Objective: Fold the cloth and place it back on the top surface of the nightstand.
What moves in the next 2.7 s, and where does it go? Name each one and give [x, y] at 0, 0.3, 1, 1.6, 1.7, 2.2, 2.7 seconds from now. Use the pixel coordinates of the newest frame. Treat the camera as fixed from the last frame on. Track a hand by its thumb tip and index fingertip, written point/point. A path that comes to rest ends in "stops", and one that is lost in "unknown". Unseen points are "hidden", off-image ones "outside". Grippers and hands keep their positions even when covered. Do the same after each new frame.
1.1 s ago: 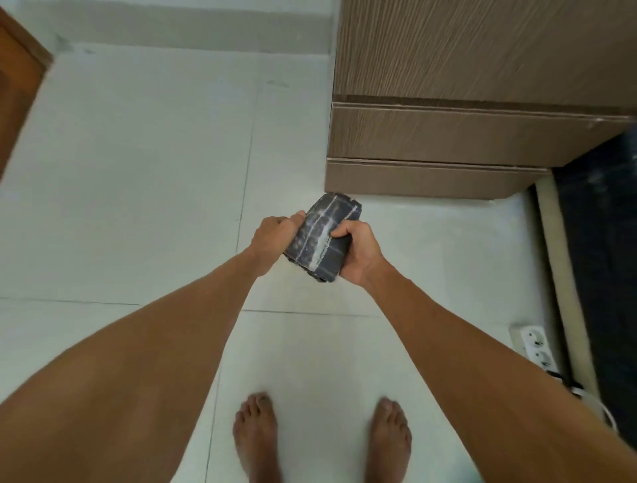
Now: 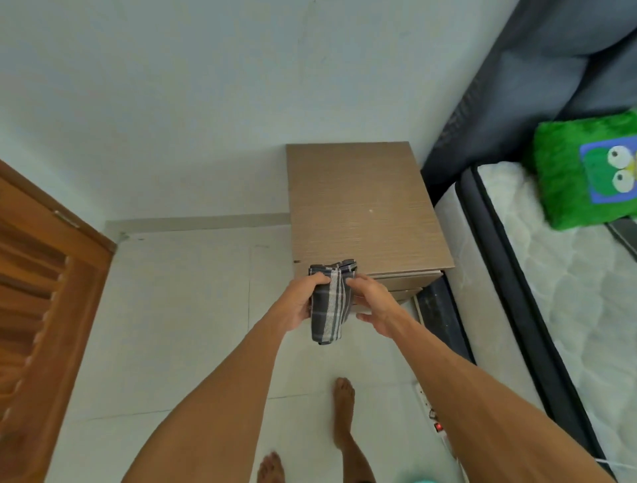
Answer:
dark plaid cloth: [330, 301] [340, 276] [324, 255] [320, 250] [324, 249] [325, 251] [320, 248]
left hand: [331, 282]/[333, 283] [335, 256]/[332, 256] [313, 247]/[303, 239] [309, 244]/[299, 236] [313, 243]/[298, 231] [321, 257]/[311, 237] [311, 252]/[302, 240]
right hand: [346, 284]/[343, 282] [341, 271]/[342, 270] [331, 246]/[332, 255] [320, 244]/[327, 242] [328, 242]/[333, 239] [333, 245]/[340, 244] [339, 241]/[341, 247]

